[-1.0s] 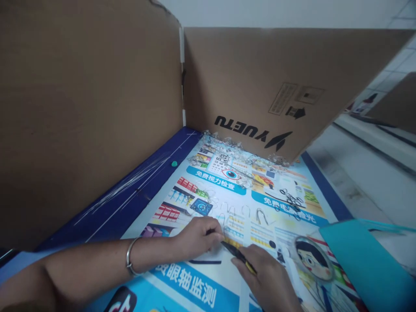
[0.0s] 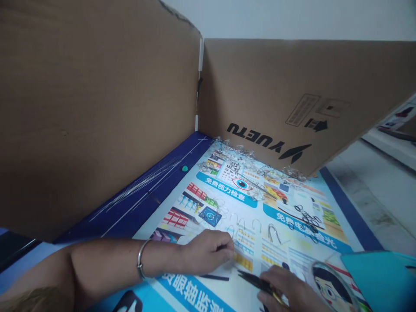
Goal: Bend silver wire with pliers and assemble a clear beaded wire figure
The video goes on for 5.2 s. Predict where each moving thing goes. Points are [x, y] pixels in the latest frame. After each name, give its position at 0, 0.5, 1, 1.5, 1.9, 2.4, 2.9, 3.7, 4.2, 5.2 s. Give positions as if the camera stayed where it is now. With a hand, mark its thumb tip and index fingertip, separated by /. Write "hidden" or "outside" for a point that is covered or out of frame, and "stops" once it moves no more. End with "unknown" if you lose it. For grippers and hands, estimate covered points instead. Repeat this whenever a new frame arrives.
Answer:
yellow-handled needle-nose pliers: [259, 283] [267, 280] [260, 278] [248, 278] [256, 269] [253, 274] [254, 276] [252, 274] [261, 265] [259, 260]
short silver wire piece: [236, 264] [240, 264] [236, 253] [232, 255] [236, 246] [237, 253] [237, 255] [238, 255] hidden hidden
left hand: [231, 254]/[230, 260] [233, 266]/[232, 273] [234, 248]/[232, 259] [234, 249]/[235, 259] [237, 247]/[232, 257] [238, 259]/[231, 270] [237, 257]/[229, 271] [238, 257]/[235, 278] [243, 293]/[238, 307] [204, 192]/[201, 195]
right hand: [267, 289]/[263, 280] [271, 289]/[274, 283] [262, 287]/[261, 279] [247, 287]/[248, 284] [254, 275]/[253, 280] [251, 281]/[249, 284] [251, 281]/[248, 283] [250, 281]/[249, 286] [257, 271]/[253, 268] [257, 270]/[255, 268]

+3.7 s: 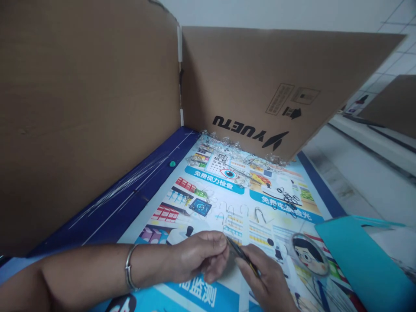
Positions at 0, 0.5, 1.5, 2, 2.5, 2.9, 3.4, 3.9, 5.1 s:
yellow-handled needle-nose pliers: [240, 252] [249, 244] stops
clear beaded wire figure: [204, 199] [204, 199] [204, 199] [204, 199] [199, 199] [199, 201] [200, 202] [204, 206] [210, 211]
left hand: [226, 239]/[224, 258] [232, 269]/[229, 283] [192, 184]/[190, 188] [193, 188]/[191, 192] [194, 184]/[192, 191] [195, 184]/[193, 189] [194, 183]/[194, 187] [196, 185]/[193, 190] [198, 189]/[197, 194]
right hand: [238, 259]/[239, 264] [245, 249]/[242, 248] stops

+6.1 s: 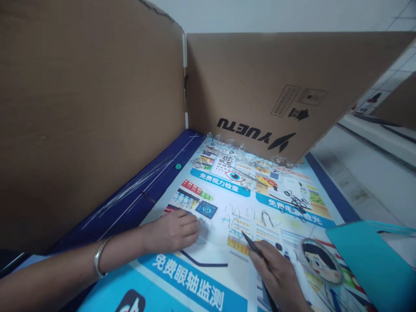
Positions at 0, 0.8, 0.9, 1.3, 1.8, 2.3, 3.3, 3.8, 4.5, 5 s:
yellow-handled needle-nose pliers: [253, 246] [254, 245] [253, 246] [253, 246] [253, 245] [252, 236] [233, 226] [235, 226] [228, 234] [228, 235]
clear beaded wire figure: [200, 230] [196, 221] [196, 221] [198, 220] [199, 221] [213, 233] [214, 244] [220, 252] [213, 255] [213, 266]
left hand: [194, 237]/[198, 236] [191, 202]/[194, 205] [193, 201]/[195, 204] [191, 201]/[196, 200] [191, 205]/[199, 200] [199, 216]/[210, 208] [210, 233]/[208, 219] [214, 244]/[211, 237] [203, 246]/[217, 237] [213, 247]/[215, 248]
right hand: [251, 253]/[249, 254] [250, 254]/[250, 253] [250, 254]/[249, 252] [249, 253]/[249, 251] [250, 252]/[249, 255] [249, 241]/[243, 247] [231, 233]/[228, 247] [232, 233]/[230, 247] [225, 243]/[226, 259] [226, 241]/[232, 258]

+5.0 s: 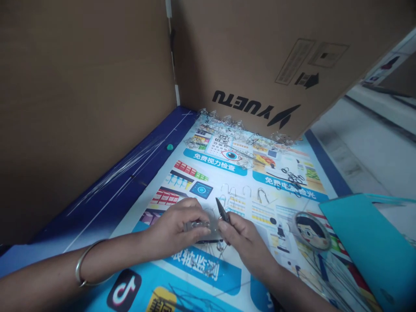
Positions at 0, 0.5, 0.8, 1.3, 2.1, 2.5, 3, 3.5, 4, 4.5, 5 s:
yellow-handled needle-nose pliers: [224, 214] [230, 213] [227, 216] [231, 213] [231, 213] [232, 214] [235, 214] [231, 216] [226, 217] [225, 217] [229, 216]
clear beaded wire figure: [208, 244] [205, 224] [206, 227] [209, 227] [210, 230] [209, 234] [212, 238] [207, 243] [207, 238] [207, 240] [207, 231]
left hand: [207, 227]/[210, 227] [199, 209]/[200, 212] [201, 211]/[199, 218] [202, 214]/[203, 216] [197, 217]/[202, 205] [200, 222]/[206, 209] [207, 235]/[212, 209] [204, 229]/[212, 225] [203, 225]/[209, 224] [204, 226]/[210, 225] [203, 219]/[204, 221]
right hand: [221, 220]/[227, 236] [225, 218]/[226, 230] [221, 222]/[224, 233] [224, 220]/[224, 230] stops

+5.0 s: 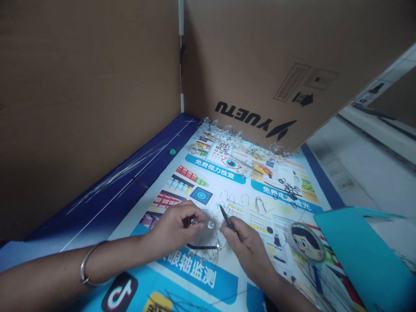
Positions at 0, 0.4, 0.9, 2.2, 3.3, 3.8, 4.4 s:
yellow-handled needle-nose pliers: [228, 222] [228, 223] [226, 223] [224, 226] [221, 230] [221, 231] [219, 233]
clear beaded wire figure: [207, 236] [203, 234] [203, 234] [203, 239] [202, 243] stops
right hand: [223, 227]/[223, 234] [223, 228]/[224, 234] [223, 229]/[225, 230] [225, 229]/[226, 228] [220, 235]/[220, 232] [219, 236]/[220, 235] [218, 238]/[218, 239]

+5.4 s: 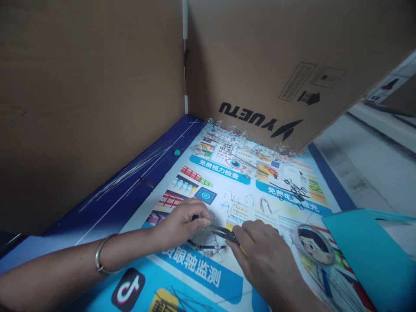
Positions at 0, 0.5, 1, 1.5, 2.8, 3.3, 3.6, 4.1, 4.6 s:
right hand: [232, 239]/[233, 235] [231, 241]/[232, 239] [230, 242]/[232, 240] [230, 242]/[234, 246] stops

